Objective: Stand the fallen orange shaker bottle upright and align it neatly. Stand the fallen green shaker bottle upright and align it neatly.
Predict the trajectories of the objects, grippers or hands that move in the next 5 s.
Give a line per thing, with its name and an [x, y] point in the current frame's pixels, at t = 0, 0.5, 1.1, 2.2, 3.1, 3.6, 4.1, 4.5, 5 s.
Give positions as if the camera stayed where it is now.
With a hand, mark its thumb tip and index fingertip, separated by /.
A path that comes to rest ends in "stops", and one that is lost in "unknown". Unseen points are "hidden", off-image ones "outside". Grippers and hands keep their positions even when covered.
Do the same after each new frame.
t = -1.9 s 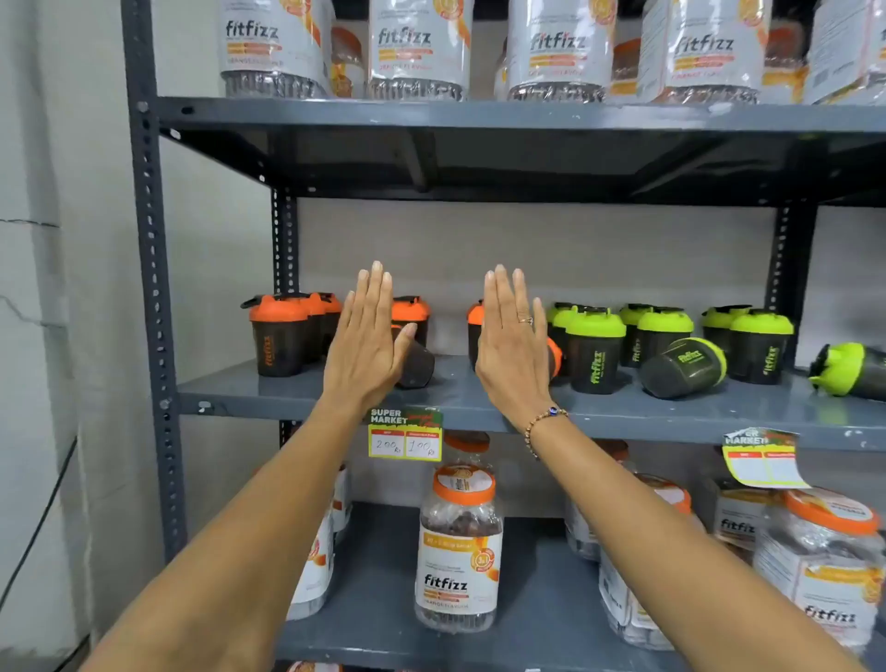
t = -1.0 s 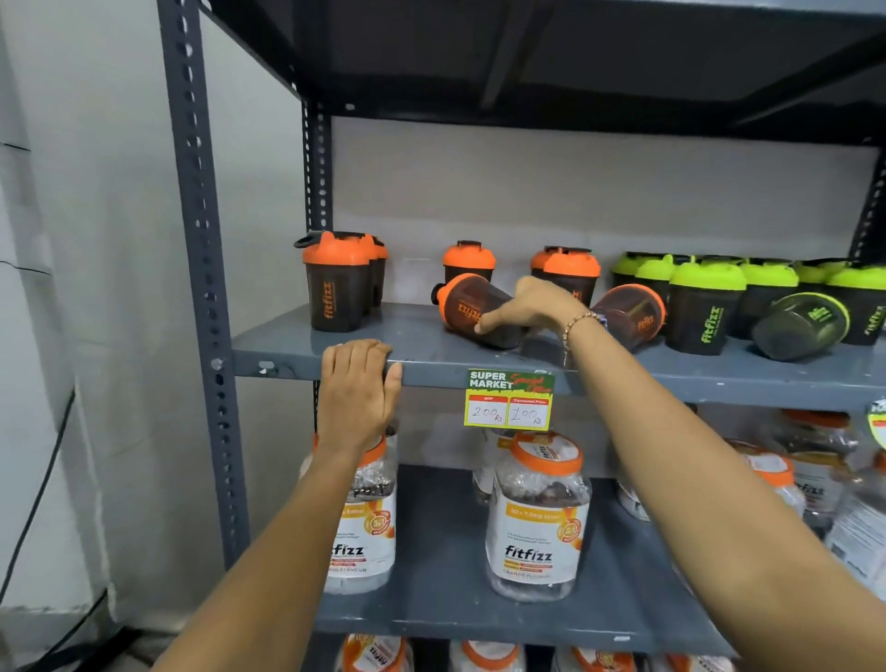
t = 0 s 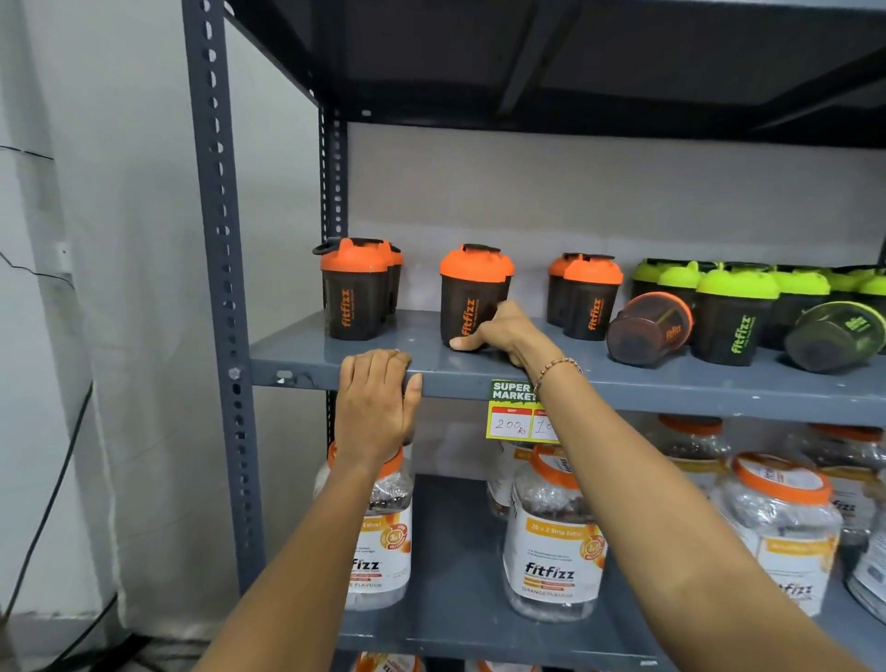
black shaker bottle with orange lid: [649, 328] [649, 328] [633, 329] [598, 297] [598, 307] stops
black shaker bottle with green lid: [835, 337] [835, 337] [835, 337] [835, 337] [835, 337] [842, 333] [815, 338] stops
left hand: [413, 371]/[401, 362] [409, 367]/[407, 360] [546, 371]/[536, 373] [548, 376]/[530, 370] [567, 377]/[549, 374] [722, 397]/[700, 385] [798, 396]/[768, 390] [804, 396]/[777, 385] [791, 400]/[755, 387]
right hand: [447, 350]/[467, 329] [472, 331]/[497, 312] [646, 292]/[672, 338] [620, 308]/[614, 314] [606, 350]/[632, 325] [854, 338]/[836, 353] [867, 299]/[841, 347] [848, 300]/[824, 344] [841, 310]/[818, 338]

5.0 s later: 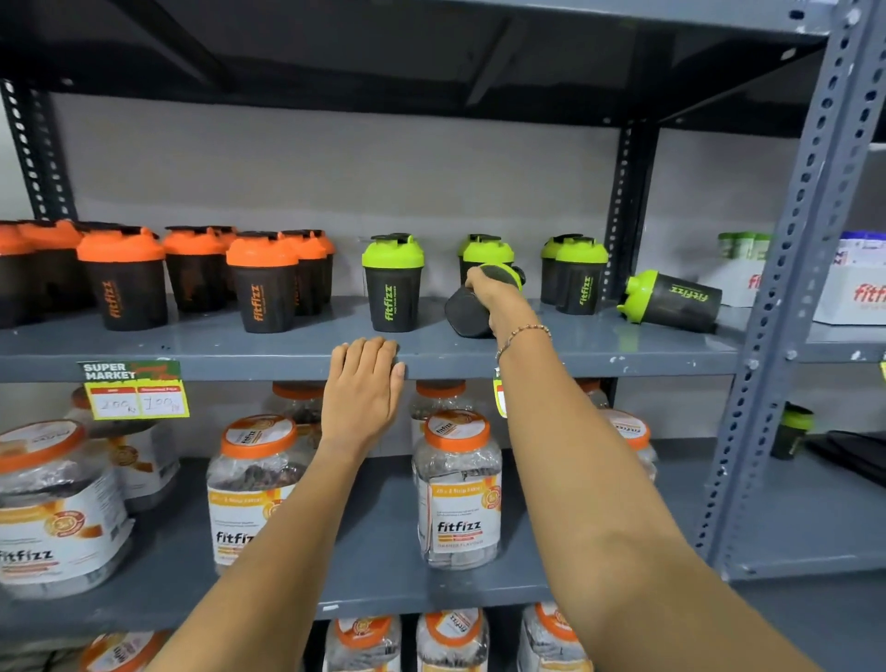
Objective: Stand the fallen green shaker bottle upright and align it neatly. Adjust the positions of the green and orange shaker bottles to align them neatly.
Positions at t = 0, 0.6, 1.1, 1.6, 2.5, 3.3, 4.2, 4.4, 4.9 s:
black shaker bottle with green lid: [482, 303] [483, 303] [479, 304] [484, 279] stops
black shaker bottle with green lid: [671, 301] [671, 301] [671, 301] [671, 301] [671, 301] [648, 304] [569, 286] [576, 286] [583, 285]
left hand: [394, 361]/[383, 352] [395, 362]/[385, 352] [395, 365]/[385, 353] [394, 363]/[385, 352] [463, 367]/[451, 352] [505, 362]/[481, 350] [509, 363]/[485, 351] [507, 354]/[491, 349] [515, 308]/[456, 295]
right hand: [463, 277]/[473, 303] [473, 294]/[510, 298] [464, 305]/[486, 307] [456, 316]/[481, 312] [529, 310]/[548, 288] [687, 326]/[694, 280] [570, 323]/[575, 306] [572, 325]/[578, 308] [568, 315]/[604, 294]

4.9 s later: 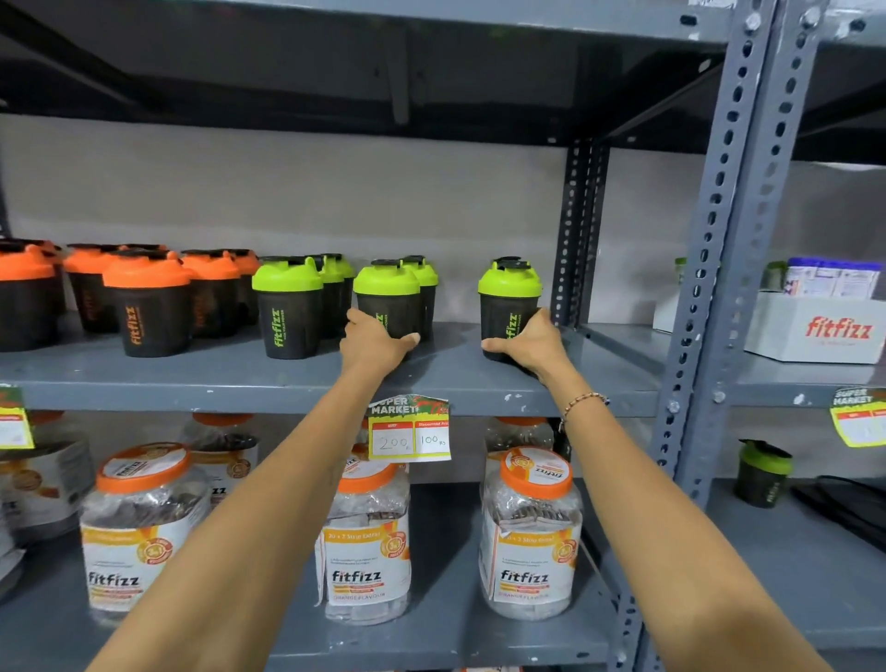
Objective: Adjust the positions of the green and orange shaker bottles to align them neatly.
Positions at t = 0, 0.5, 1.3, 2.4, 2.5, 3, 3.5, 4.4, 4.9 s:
black shaker bottle with orange lid: [17, 298] [17, 298] [17, 298] [17, 298] [17, 298] [17, 298] [17, 291] [58, 293] [41, 293]
black shaker bottle with orange lid: [151, 305] [151, 305] [151, 305] [151, 305] [151, 305] [151, 305] [156, 303] [193, 303] [188, 302]
black shaker bottle with green lid: [386, 306] [409, 305] stops
black shaker bottle with green lid: [508, 310] [520, 312] [519, 312] [528, 312] stops
left hand: [418, 334]/[359, 319] [437, 349]/[383, 327] [423, 346]/[380, 326] [311, 339]/[266, 323] [311, 339]/[266, 323] [266, 325]/[207, 296] [22, 329]/outside [59, 334]/[13, 311] [60, 337]/[11, 314]
right hand: [481, 344]/[527, 320] [494, 347]/[544, 319] [494, 347]/[544, 320] [378, 346]/[432, 325] [377, 346]/[432, 325] [359, 334]/[392, 319] [116, 321]/[195, 300] [142, 345]/[208, 319] [134, 343]/[203, 314]

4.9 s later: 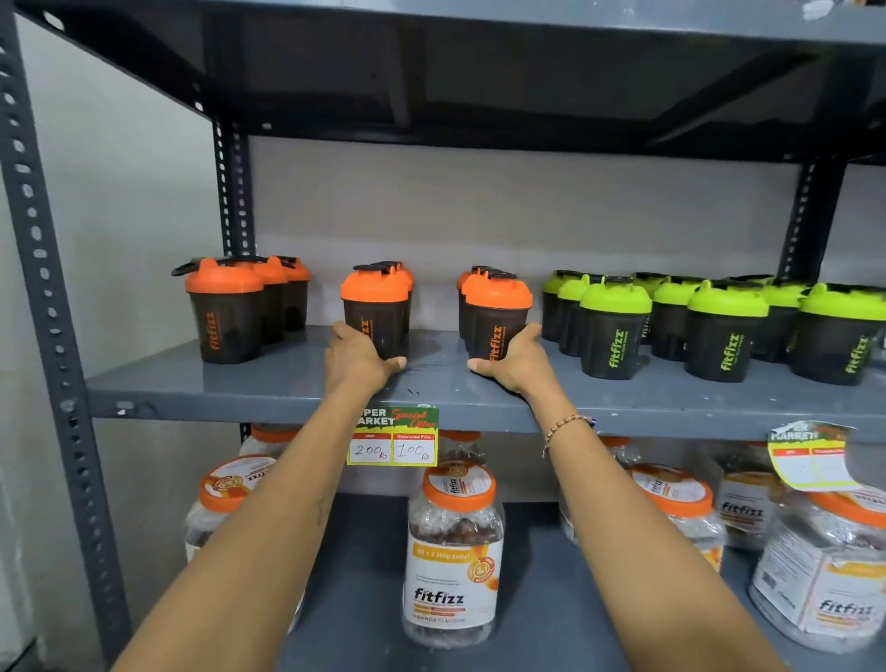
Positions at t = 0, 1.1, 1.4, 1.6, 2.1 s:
left hand: [400, 357]/[346, 333] [255, 337]/[170, 306] [255, 351]/[192, 331] stops
right hand: [469, 363]/[517, 334] [400, 328]/[433, 320] [336, 353]/[402, 332] [346, 354]/[400, 332] [346, 357]/[398, 334]

